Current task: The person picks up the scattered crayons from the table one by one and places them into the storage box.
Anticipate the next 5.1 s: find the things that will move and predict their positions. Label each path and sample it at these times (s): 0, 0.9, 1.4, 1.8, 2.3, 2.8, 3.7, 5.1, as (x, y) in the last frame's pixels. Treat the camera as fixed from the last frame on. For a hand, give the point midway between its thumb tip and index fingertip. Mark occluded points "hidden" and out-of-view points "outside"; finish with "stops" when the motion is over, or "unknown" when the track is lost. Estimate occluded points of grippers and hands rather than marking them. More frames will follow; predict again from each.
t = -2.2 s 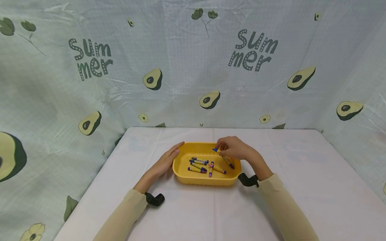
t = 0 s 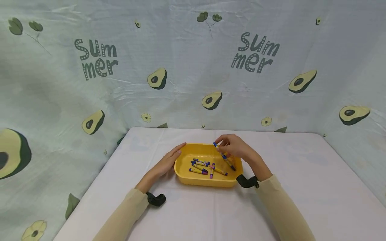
blue crayon with yellow wrapper: (220, 151) (212, 157) (211, 163) stops
red crayon with yellow wrapper: (253, 156) (253, 156) (253, 156) (253, 156) (253, 156) (252, 157) (252, 157) (238, 149)
right hand: (213, 147) (204, 156) (210, 153) (237, 147) (248, 154) (247, 156) (248, 157) (233, 149)

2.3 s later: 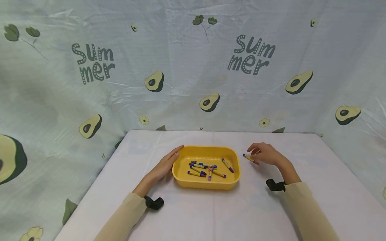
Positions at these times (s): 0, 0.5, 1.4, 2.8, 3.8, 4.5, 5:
red crayon with yellow wrapper: (250, 159) (250, 158) (250, 158) (235, 150) (205, 160) (203, 163) (201, 168)
right hand: (246, 156) (245, 158) (246, 159) (231, 150) (197, 160) (194, 162) (200, 157)

